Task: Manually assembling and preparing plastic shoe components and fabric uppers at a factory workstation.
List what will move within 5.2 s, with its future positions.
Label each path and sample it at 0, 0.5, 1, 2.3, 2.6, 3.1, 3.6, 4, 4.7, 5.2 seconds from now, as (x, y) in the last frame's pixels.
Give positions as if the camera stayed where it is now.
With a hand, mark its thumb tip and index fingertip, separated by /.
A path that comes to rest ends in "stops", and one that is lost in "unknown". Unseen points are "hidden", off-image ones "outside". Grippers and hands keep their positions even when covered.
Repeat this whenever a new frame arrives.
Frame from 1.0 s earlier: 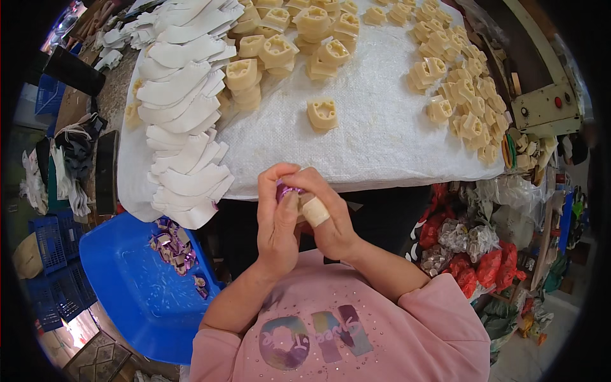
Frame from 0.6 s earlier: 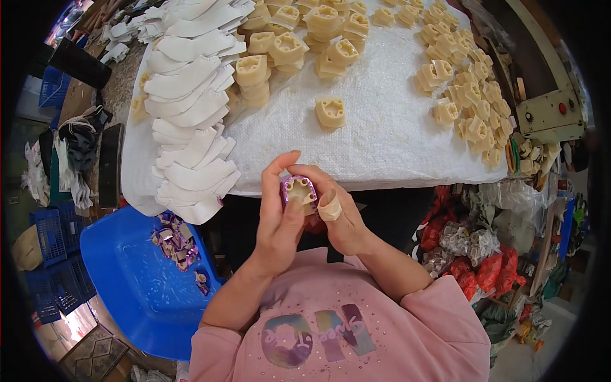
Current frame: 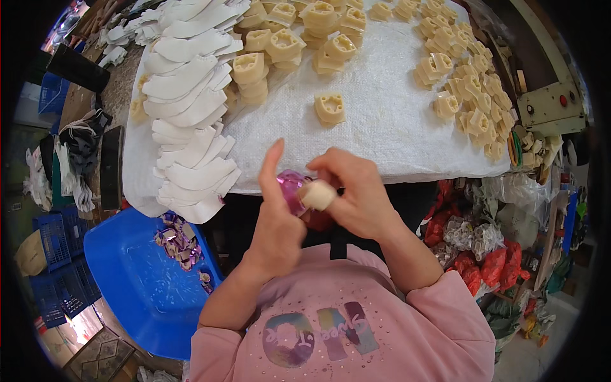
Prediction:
purple foil-wrapped shoe heel: (294, 192) (306, 197) (311, 204) (161, 240) hidden hidden hidden hidden hidden hidden
curved white-backed heel cover strip: (200, 177) (200, 177) (200, 177) (195, 179) (197, 166) (265, 158) (297, 109) (278, 118) (269, 172) (264, 179)
beige plastic shoe heel: (329, 106) (329, 106) (329, 106) (329, 106) (329, 106) (328, 108) (331, 132) (352, 131) (305, 195) (305, 194)
left hand: (280, 197)/(282, 143) (309, 207)/(296, 173) (326, 210)/(305, 182) (175, 240)/(158, 234) (235, 224)/(233, 212) (252, 158)/(282, 143) (304, 108)/(317, 84) (281, 121)/(296, 104) (267, 183)/(294, 161) (271, 191)/(291, 169)
right hand: (311, 179)/(311, 166) (316, 166)/(309, 178) (324, 177)/(312, 186) (238, 172)/(233, 163) (244, 168)/(240, 157) (327, 120)/(326, 97) (337, 136)/(325, 119) (358, 146)/(360, 121) (311, 193)/(312, 183) (312, 183)/(314, 177)

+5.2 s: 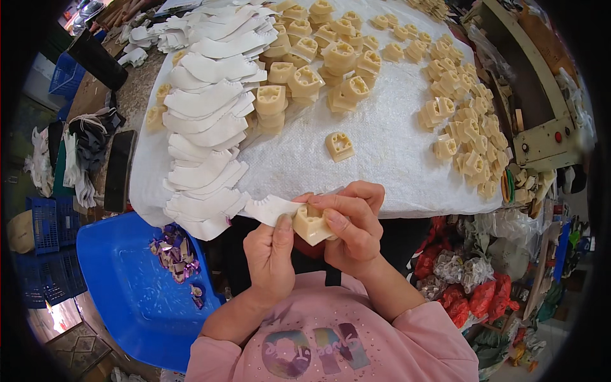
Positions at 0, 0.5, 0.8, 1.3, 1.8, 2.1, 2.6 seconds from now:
curved white-backed heel cover strip: (278, 208) (291, 209) (300, 211) (314, 222) (296, 186) (328, 209) (332, 214)
beige plastic shoe heel: (312, 224) (309, 209) (312, 207) (327, 232) (284, 202) (311, 229) (322, 216)
left hand: (281, 219)/(299, 199) (279, 213)/(287, 207) (299, 220)/(304, 205) (318, 221)/(309, 218) (281, 215)/(284, 215) (303, 233)/(307, 237) (313, 229)/(317, 222)
right hand: (318, 215)/(324, 211) (325, 222)/(320, 208) (324, 221)/(320, 207) (323, 236)/(317, 225) (314, 236)/(318, 215) (350, 210)/(333, 203) (343, 220)/(325, 208)

